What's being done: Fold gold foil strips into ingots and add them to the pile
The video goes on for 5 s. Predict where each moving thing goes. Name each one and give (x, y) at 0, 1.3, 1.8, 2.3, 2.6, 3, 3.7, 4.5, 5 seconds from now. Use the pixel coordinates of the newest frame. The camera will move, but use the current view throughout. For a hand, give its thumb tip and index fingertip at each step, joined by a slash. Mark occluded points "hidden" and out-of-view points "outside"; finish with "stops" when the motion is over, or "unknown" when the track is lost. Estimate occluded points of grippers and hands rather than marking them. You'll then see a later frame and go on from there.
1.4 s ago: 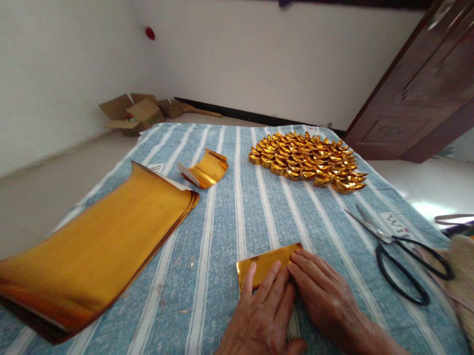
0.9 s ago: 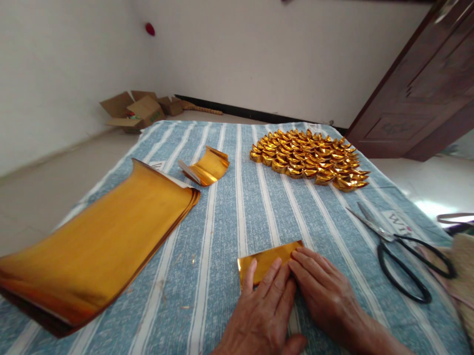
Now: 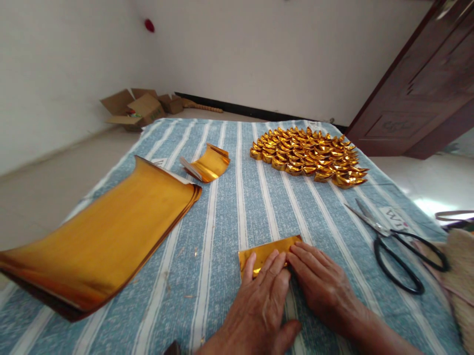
folded gold foil strip: (271, 257) (272, 256) (272, 255) (274, 256) (275, 255) (273, 257) (277, 259) (275, 255) (276, 238)
left hand: (286, 316)/(294, 272) (292, 319)/(292, 264) (290, 325)/(289, 266) (285, 327)/(284, 268) (277, 324)/(277, 269) (255, 313)/(257, 276) (254, 312)/(258, 273) (252, 311)/(258, 273) (262, 288)/(263, 261)
right hand: (303, 270)/(288, 259) (299, 277)/(285, 262) (299, 279)/(284, 262) (300, 282)/(283, 265) (297, 279)/(284, 266) (296, 276)/(291, 268) (282, 301)/(275, 284) (303, 269)/(305, 263) (264, 261)/(267, 260)

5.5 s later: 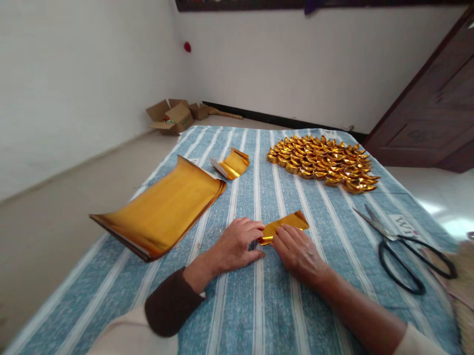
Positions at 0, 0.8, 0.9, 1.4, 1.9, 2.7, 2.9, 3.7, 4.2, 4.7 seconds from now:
left hand: (263, 250)/(264, 243) (268, 239)/(267, 241) (268, 238)/(266, 241) (264, 236)/(266, 239) (277, 271)/(277, 255) (279, 270)/(277, 256) (278, 270)/(277, 255) stops

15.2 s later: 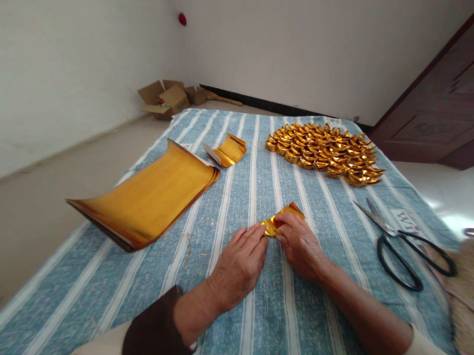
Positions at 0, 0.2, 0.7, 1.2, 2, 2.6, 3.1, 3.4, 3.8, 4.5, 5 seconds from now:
left hand: (264, 252)/(270, 242) (268, 254)/(271, 240) (276, 267)/(278, 242) (281, 278)/(280, 241) stops

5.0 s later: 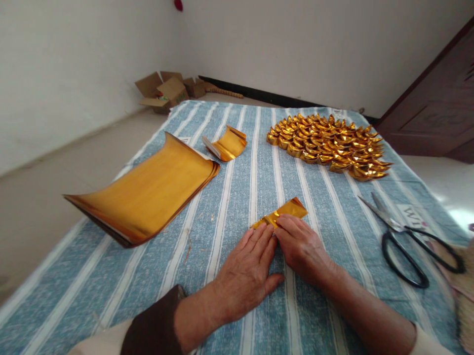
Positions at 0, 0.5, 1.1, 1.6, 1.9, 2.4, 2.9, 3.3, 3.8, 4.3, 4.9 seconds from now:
left hand: (283, 276)/(283, 236) (282, 276)/(282, 237) (281, 277)/(282, 237) (279, 277)/(282, 234) (279, 277)/(279, 230) (281, 276)/(279, 232) (276, 274)/(273, 233) (282, 277)/(278, 235) (270, 263)/(269, 235) (262, 254)/(259, 233) (276, 264)/(272, 230)
right hand: (277, 236)/(271, 238) (279, 237)/(272, 241) (280, 240)/(271, 236) (280, 241)/(271, 238) (281, 241)/(271, 238) (283, 244)/(272, 234) (286, 243)/(277, 243) (285, 243)/(276, 243) (288, 243)/(280, 246) (289, 243)/(281, 248) (285, 243)/(280, 246)

